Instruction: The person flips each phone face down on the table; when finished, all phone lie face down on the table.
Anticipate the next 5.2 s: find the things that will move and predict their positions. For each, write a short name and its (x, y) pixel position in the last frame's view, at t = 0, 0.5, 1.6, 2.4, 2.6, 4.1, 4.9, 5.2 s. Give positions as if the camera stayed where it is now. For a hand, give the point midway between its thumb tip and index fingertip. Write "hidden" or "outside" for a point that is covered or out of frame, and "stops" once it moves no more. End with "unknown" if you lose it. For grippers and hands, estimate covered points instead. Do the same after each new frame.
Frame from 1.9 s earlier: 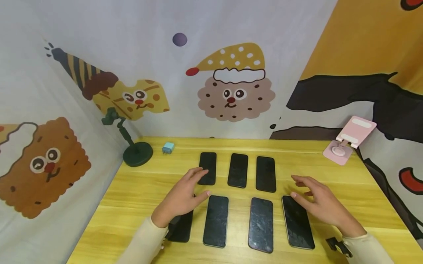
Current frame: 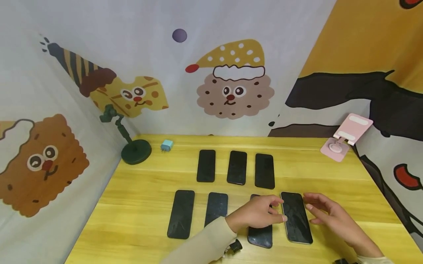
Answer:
left hand: (288, 211) (294, 212) (297, 204) (298, 206) (295, 203) (295, 205) (299, 213) (298, 213)

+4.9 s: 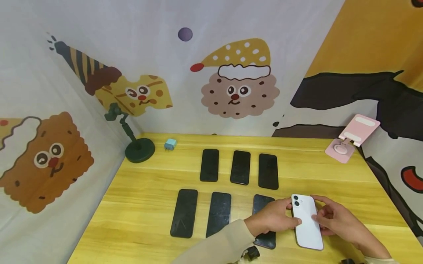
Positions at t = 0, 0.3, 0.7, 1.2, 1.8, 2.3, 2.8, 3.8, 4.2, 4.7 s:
pink smartphone: (264, 221) (264, 221) (264, 221) (264, 221) (264, 221) (264, 221) (264, 221) (265, 214) (272, 217) (275, 215)
left hand: (303, 214) (302, 215) (300, 213) (292, 206) (266, 201) (258, 205) (255, 201) (263, 199) (271, 202) (265, 203)
right hand: (315, 208) (315, 208) (314, 208) (299, 202) (278, 198) (278, 207) (276, 205) (268, 202) (270, 198) (276, 199)

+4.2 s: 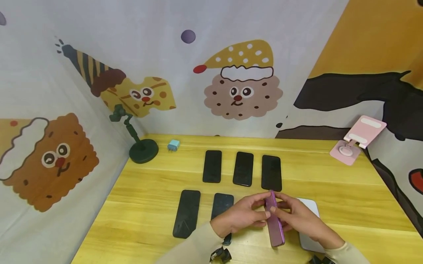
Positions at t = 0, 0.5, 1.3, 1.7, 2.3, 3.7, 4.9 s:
left hand: (273, 204) (268, 204) (267, 205) (268, 205) (266, 207) (247, 201) (219, 201)
right hand: (273, 200) (279, 201) (280, 200) (279, 200) (277, 204) (256, 198) (232, 205)

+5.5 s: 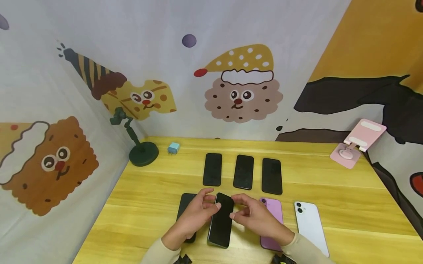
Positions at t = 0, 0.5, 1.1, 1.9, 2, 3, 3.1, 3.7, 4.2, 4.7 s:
teal blue smartphone: (221, 220) (222, 219) (228, 219) (236, 219) (236, 220) (230, 218) stops
left hand: (219, 197) (221, 197) (229, 203) (231, 204) (229, 203) (224, 199) (223, 199) (225, 201) (223, 201) (221, 203)

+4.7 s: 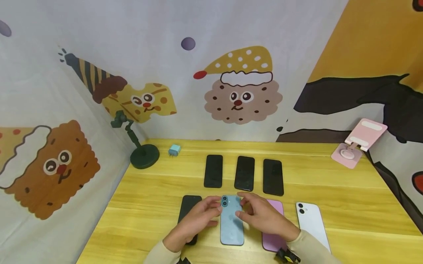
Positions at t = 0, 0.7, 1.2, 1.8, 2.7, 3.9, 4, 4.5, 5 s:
black smartphone: (189, 217) (189, 217) (189, 217) (188, 219) (191, 217) (201, 218) (201, 219) (202, 213) (199, 212)
left hand: (222, 204) (197, 202) (181, 199) (180, 197) (187, 200) (202, 206) (202, 206) (195, 203) (193, 201)
right hand: (237, 204) (215, 202) (206, 202) (200, 204) (199, 204) (200, 204) (200, 205) (205, 199) (205, 197)

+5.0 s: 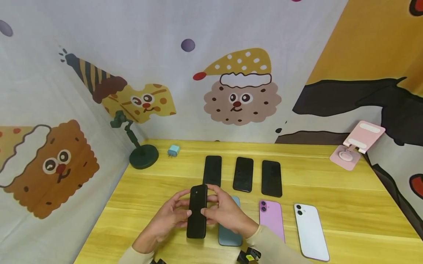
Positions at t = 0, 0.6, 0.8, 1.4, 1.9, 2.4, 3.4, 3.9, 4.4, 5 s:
left hand: (192, 201) (191, 203) (190, 204) (189, 208) (189, 208) (189, 207) (198, 184) (202, 175) (205, 172) (204, 170)
right hand: (204, 197) (207, 199) (207, 201) (207, 202) (206, 202) (207, 202) (215, 184) (219, 174) stops

